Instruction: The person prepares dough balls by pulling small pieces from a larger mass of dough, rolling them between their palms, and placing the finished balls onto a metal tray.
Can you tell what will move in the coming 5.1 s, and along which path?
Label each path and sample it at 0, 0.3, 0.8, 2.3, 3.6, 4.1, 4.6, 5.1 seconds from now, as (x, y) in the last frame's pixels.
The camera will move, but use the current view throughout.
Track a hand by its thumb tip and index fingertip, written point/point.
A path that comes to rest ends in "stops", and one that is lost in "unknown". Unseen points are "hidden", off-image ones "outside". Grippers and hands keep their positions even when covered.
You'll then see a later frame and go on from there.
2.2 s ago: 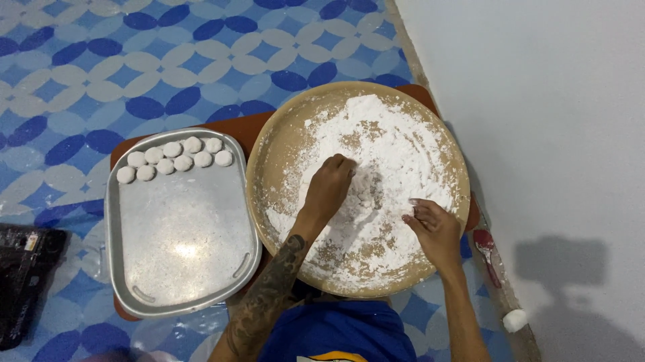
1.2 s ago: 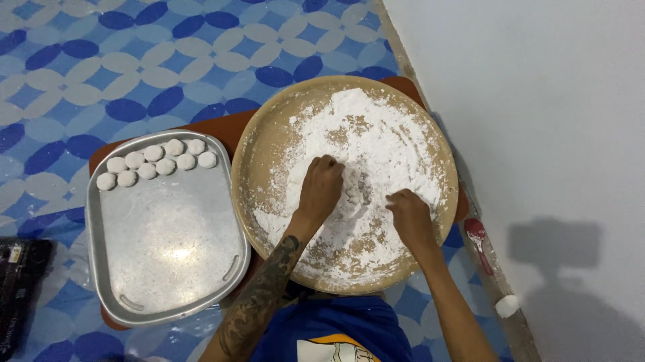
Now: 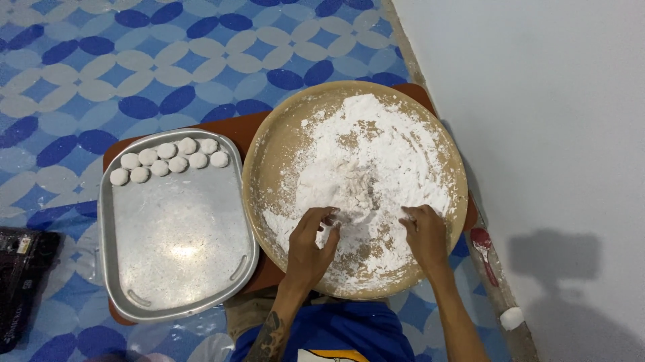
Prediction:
left hand: (337, 227)/(336, 211) (339, 228)/(339, 213) (342, 229)/(342, 214) (343, 233)/(343, 217) (349, 235)/(348, 220) (346, 235)/(346, 220) (348, 239)/(349, 221) (343, 237)/(341, 219)

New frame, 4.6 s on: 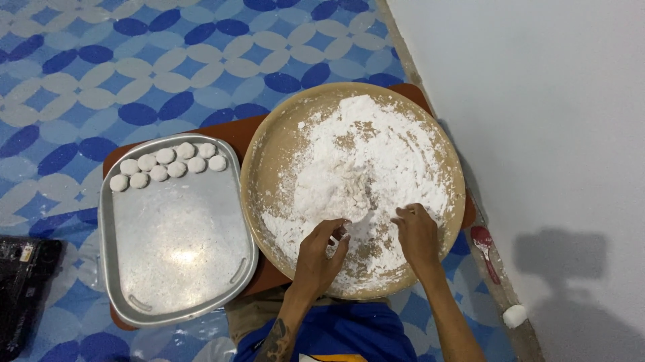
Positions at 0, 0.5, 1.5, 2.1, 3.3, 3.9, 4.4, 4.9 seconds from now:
small white dough piece: (402, 214) (405, 216) (390, 214) (343, 220) (339, 217) (342, 216) (340, 214) (336, 215)
left hand: (346, 239)/(347, 221) (341, 237)/(339, 219) (347, 237)/(348, 221) (342, 228)/(333, 221) (333, 230)/(333, 212) (336, 227)/(334, 215) (335, 223)/(334, 211) (331, 223)/(329, 216)
right hand: (394, 219)/(397, 211) (397, 224)/(398, 211) (382, 221)/(392, 210) (349, 227)/(354, 219) (344, 227)/(352, 210) (347, 225)/(353, 217) (347, 224)/(352, 212) (341, 229)/(347, 207)

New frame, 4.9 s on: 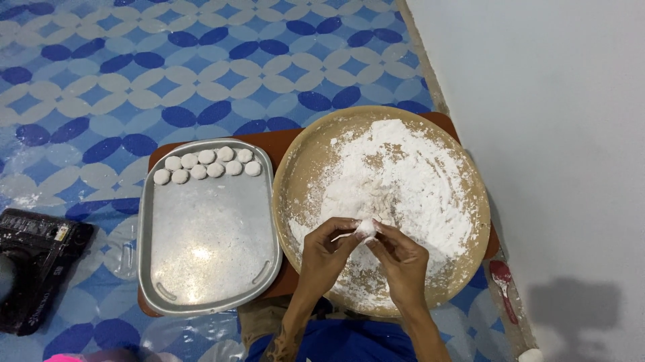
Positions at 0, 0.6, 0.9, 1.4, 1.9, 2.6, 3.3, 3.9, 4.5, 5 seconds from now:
left hand: (361, 235)/(360, 229) (359, 234)/(360, 229) (359, 240)/(357, 214) (359, 233)/(358, 226) (360, 233)/(361, 217) (360, 231)/(363, 220) (365, 239)/(367, 224) stops

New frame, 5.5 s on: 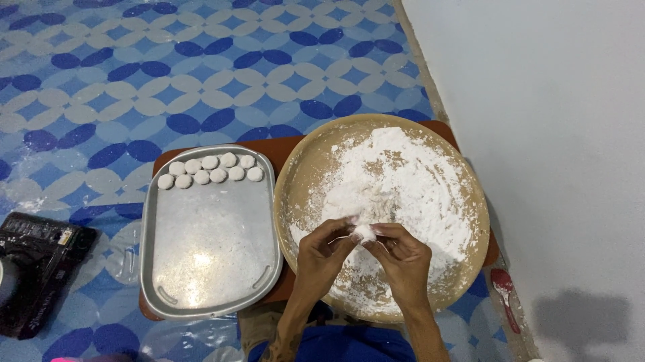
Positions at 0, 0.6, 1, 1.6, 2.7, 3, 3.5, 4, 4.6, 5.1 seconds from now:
small white dough piece: (365, 233) (365, 232) (366, 232) (366, 232) (360, 229) (358, 228) (360, 231) (360, 227) (358, 226) (353, 227)
left hand: (358, 238)/(358, 219) (359, 240)/(357, 218) (360, 242)/(360, 230) (360, 240)/(358, 223) (353, 233)/(356, 226) (353, 232)/(355, 220) (356, 238)/(353, 228) (354, 236)/(352, 224) (351, 236)/(350, 227) (348, 234)/(343, 214)

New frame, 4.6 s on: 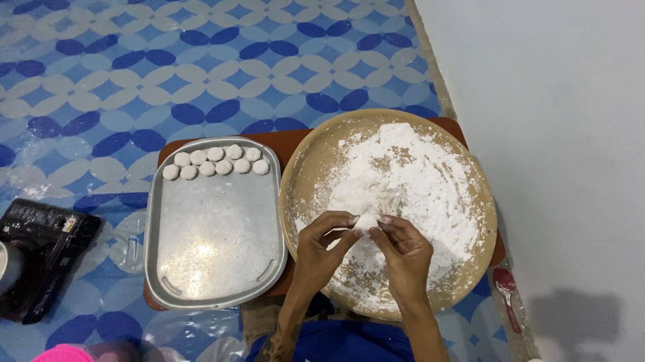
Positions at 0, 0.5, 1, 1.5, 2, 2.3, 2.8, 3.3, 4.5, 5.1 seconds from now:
small white dough piece: (366, 222) (361, 223) (360, 223) (357, 226) (349, 223) (341, 220) (316, 223) (260, 210) (175, 188) (168, 187)
left hand: (359, 233)/(358, 224) (355, 231)/(351, 210) (355, 228)/(355, 222) (350, 231)/(348, 225) (345, 230)/(340, 223) (340, 224)/(334, 217) (317, 227)/(312, 215) (260, 213)/(248, 201) (175, 200)/(172, 195) (210, 188)/(201, 174)
right hand: (371, 233)/(381, 218) (364, 233)/(371, 219) (364, 235)/(370, 218) (360, 234)/(368, 217) (355, 234)/(360, 217) (344, 233)/(354, 214) (323, 231)/(330, 219) (263, 216)/(273, 199) (181, 201)/(174, 187) (330, 188)/(329, 175)

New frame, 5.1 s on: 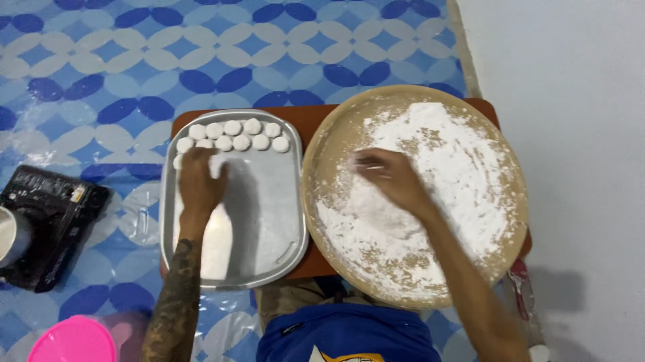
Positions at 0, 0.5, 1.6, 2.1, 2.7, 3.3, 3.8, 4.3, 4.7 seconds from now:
small white dough piece: hidden hidden (393, 164) (415, 162) (408, 162) (435, 152) (478, 135) (458, 210) (449, 214)
left hand: (225, 167)/(216, 151) (404, 227)/(387, 169) (406, 226)/(379, 173) (396, 220)/(379, 178) (396, 220)/(379, 178) (395, 222)/(379, 179) (401, 218)/(380, 176) stops
right hand: (358, 173)/(356, 159) (428, 204)/(431, 185) (388, 171)/(387, 161) (415, 165)/(415, 151) (406, 172)/(402, 162) (431, 162)/(427, 151) (475, 146)/(468, 133) (447, 216)/(452, 204) (442, 212)/(442, 210)

